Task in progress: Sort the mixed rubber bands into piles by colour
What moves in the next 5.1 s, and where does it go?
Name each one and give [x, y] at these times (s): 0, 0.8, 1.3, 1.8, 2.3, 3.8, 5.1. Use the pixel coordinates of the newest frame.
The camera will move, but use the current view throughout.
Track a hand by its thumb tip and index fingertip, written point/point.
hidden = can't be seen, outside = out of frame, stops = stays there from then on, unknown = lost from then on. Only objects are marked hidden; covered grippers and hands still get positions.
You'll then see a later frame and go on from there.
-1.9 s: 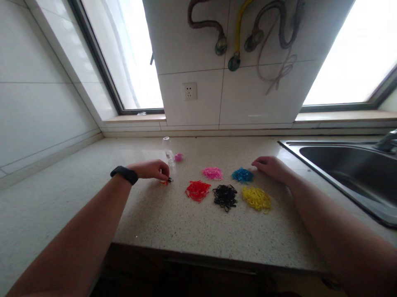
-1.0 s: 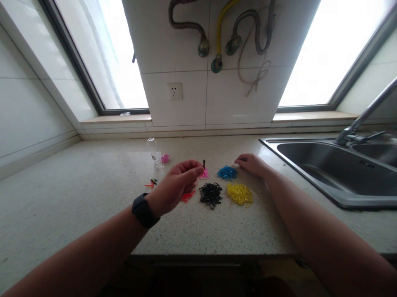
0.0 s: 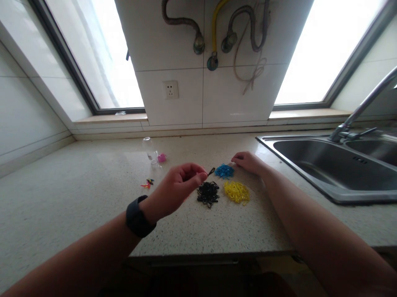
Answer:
black rubber band: [211, 172] [210, 199] hidden hidden hidden hidden hidden
red rubber band: [148, 186] [148, 186] [148, 186] [148, 186] [148, 186] [153, 184] [211, 159]
left hand: [208, 176]/[206, 180] [207, 201]/[207, 201] [188, 177]/[187, 178] [151, 163]/[148, 169] [151, 164]/[145, 172] stops
right hand: [232, 160]/[232, 163] [232, 160]/[232, 163] [232, 161]/[232, 163] [233, 161]/[232, 163] [226, 158]/[226, 160] [156, 185]/[160, 184] [214, 162]/[215, 165]

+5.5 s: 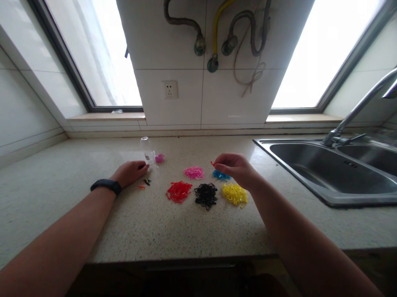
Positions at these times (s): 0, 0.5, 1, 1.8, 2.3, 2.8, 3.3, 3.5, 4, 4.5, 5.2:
red rubber band: [213, 163] [209, 169] [188, 181] [175, 185] hidden hidden hidden hidden hidden hidden hidden
red rubber band: [141, 186] [141, 186] [141, 186] [141, 186] [141, 186] [141, 186] [141, 186] [141, 186] [141, 187] [142, 183] [195, 179]
left hand: [149, 167]/[143, 173] [149, 167]/[143, 173] [149, 167]/[144, 173] [150, 166]/[145, 172] [147, 163]/[144, 171] [147, 165]/[146, 171] [140, 179]/[138, 181] [139, 187]/[140, 186] [138, 191]/[139, 189] [142, 187]/[139, 186] [195, 187]/[190, 184]
right hand: [213, 166]/[214, 167] [213, 171]/[216, 170] [191, 183]/[190, 182] [177, 188]/[177, 188] [220, 155]/[219, 155] [234, 158]/[235, 159] stops

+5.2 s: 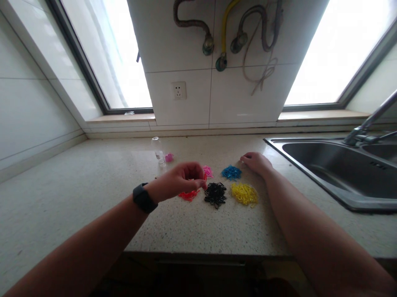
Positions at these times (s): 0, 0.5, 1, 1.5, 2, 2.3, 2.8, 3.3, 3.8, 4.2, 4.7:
red rubber band: [205, 178] [206, 176] [197, 180] [186, 186] [186, 185] hidden hidden hidden hidden hidden hidden
blue rubber band: [159, 181] [159, 181] [159, 181] [159, 181] [159, 181] [159, 181] [159, 181] [159, 181] [159, 181] [159, 181] [184, 175]
left hand: [205, 186]/[200, 183] [206, 179]/[202, 178] [196, 183]/[196, 182] [184, 187]/[185, 188] [184, 186]/[184, 187] [181, 179]/[181, 179] [155, 163]/[153, 169] stops
right hand: [241, 158]/[242, 159] [241, 158]/[242, 159] [241, 158]/[241, 159] [242, 158]/[242, 159] [241, 158]/[242, 159] [241, 158]/[241, 159] [241, 158]/[242, 159] [236, 155]/[236, 157] [178, 189]/[163, 183] [170, 190]/[158, 188] unknown

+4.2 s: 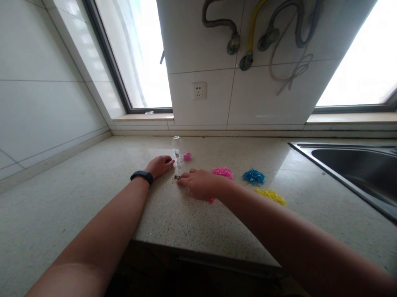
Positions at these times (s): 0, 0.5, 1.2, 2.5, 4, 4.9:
blue rubber band: [178, 179] [203, 175] [243, 168] [257, 156] [250, 174] hidden
left hand: [174, 162]/[171, 166] [174, 162]/[171, 166] [174, 162]/[171, 167] [173, 163]/[170, 167] [174, 163]/[171, 166] [176, 171]/[174, 171]

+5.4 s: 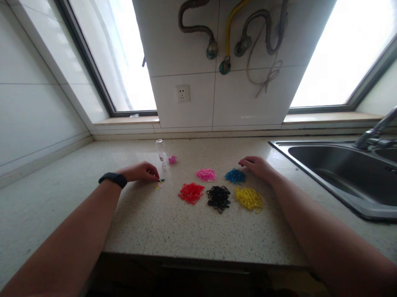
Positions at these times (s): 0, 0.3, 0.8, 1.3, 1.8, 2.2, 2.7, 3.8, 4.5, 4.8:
yellow rubber band: [160, 181] [164, 175] [199, 165] [223, 183] [257, 195] [250, 192] [248, 192] hidden hidden hidden
left hand: [159, 180]/[158, 180] [162, 177]/[161, 177] [195, 168]/[194, 168] [220, 186]/[218, 185] [245, 192]/[243, 196] [239, 189]/[238, 194] [237, 189]/[236, 195] [171, 160]/[171, 161] [162, 160]/[163, 163] [162, 159]/[163, 163]

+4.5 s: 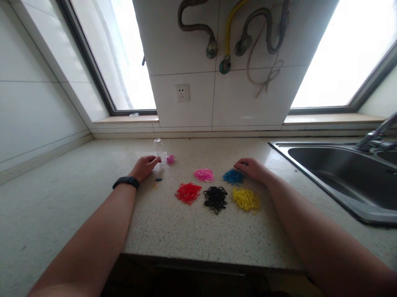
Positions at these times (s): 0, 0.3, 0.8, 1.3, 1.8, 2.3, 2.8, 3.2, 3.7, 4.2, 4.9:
pink rubber band: [156, 185] [156, 185] [156, 185] [156, 187] [162, 186] [206, 155] [221, 158] [223, 155] [218, 158] [216, 162] [207, 172]
right hand: [235, 165]/[235, 168] [235, 165]/[234, 165] [193, 172]/[187, 169] [165, 196]/[158, 192] [169, 191]/[162, 188] [209, 158]/[209, 157] [224, 159]/[225, 159] [226, 160]/[225, 159] [223, 164]/[222, 162] [221, 166]/[218, 166] [215, 180]/[207, 170]

